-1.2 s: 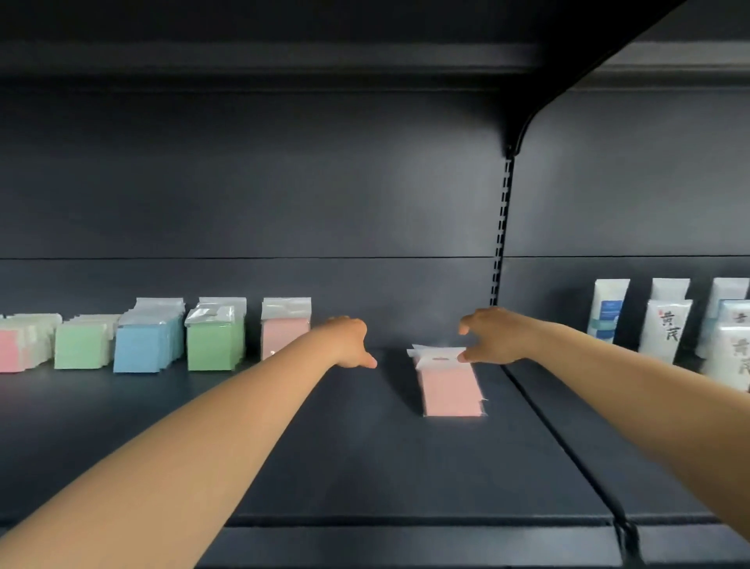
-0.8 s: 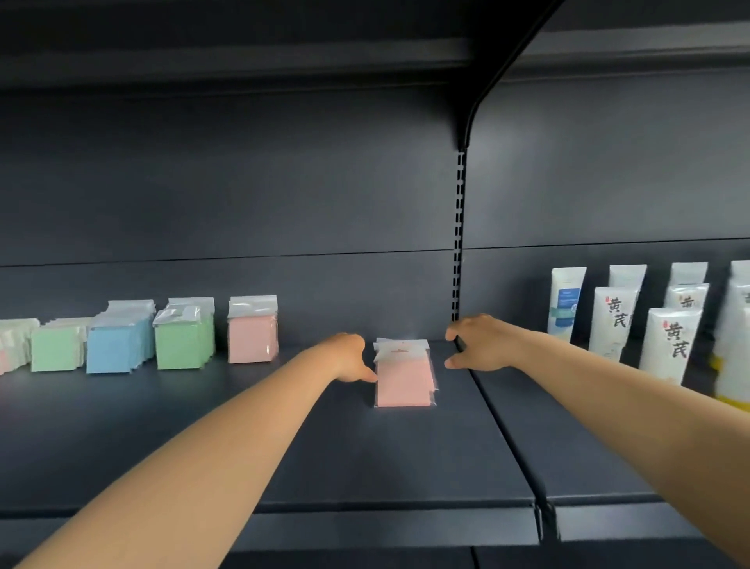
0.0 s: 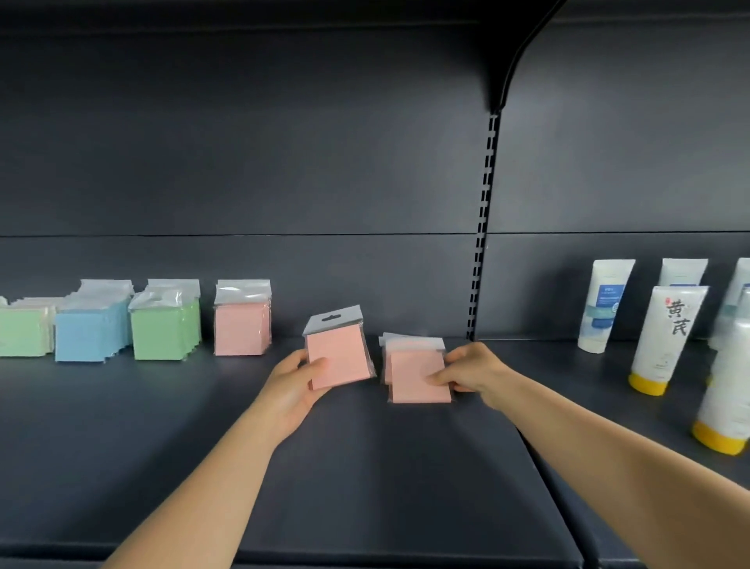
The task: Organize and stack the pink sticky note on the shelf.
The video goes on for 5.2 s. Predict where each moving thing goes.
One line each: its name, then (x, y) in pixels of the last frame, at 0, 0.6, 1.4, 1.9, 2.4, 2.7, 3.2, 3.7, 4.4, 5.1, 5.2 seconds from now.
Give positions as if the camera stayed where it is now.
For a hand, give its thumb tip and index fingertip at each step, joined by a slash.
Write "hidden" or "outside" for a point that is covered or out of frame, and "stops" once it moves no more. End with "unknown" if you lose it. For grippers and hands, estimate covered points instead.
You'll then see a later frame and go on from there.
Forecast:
pink sticky note pack: (418, 372) (359, 364) (235, 328) (245, 332) (237, 329) stops
pink sticky note pack: hidden hidden (408, 363) (408, 363) (408, 363) (408, 363) (408, 363) (408, 363) (345, 338) (325, 320) (325, 320)
pink sticky note pack: hidden hidden (408, 355) (408, 355) (408, 355) (408, 355) (408, 355) (408, 355) (408, 355) (396, 365) (393, 367)
left hand: (326, 364)/(331, 353) (337, 356)/(345, 352) (224, 333)/(229, 326) (218, 335)/(225, 317) (212, 333)/(212, 318) (195, 353)/(201, 332) (229, 416)/(242, 367) (367, 375)/(352, 358) (334, 354)/(337, 349) (322, 344)/(318, 346) (322, 344)/(322, 342)
right hand: (428, 385)/(435, 376) (371, 381)/(376, 367) (249, 339)/(246, 320) (253, 340)/(255, 324) (251, 337)/(263, 321) (280, 346)/(301, 329) (371, 432)/(396, 386) (456, 385)/(461, 352) (441, 363)/(460, 367) (401, 372)/(414, 359) (401, 373)/(412, 360)

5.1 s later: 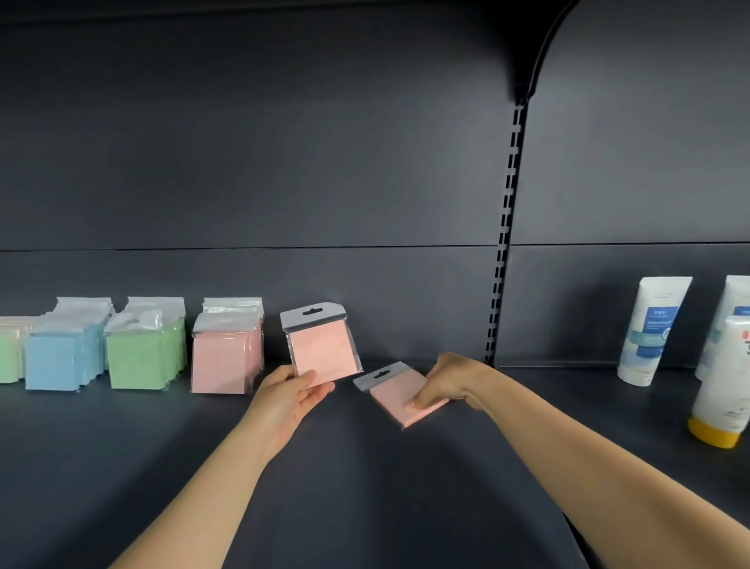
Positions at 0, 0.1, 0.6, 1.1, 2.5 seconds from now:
pink sticky note pack: (321, 345) (321, 345) (321, 346) (287, 349) hidden
pink sticky note pack: (403, 394) (399, 396) (409, 391) (360, 346) (240, 360)
left hand: (316, 375)/(313, 374) (316, 375)/(318, 370) (311, 371)/(321, 358) (277, 369)/(289, 364) (183, 376)/(195, 341)
right hand: (408, 408)/(423, 389) (408, 410)/(420, 390) (425, 387)/(421, 384) (365, 357)/(360, 351) (218, 381)/(225, 353)

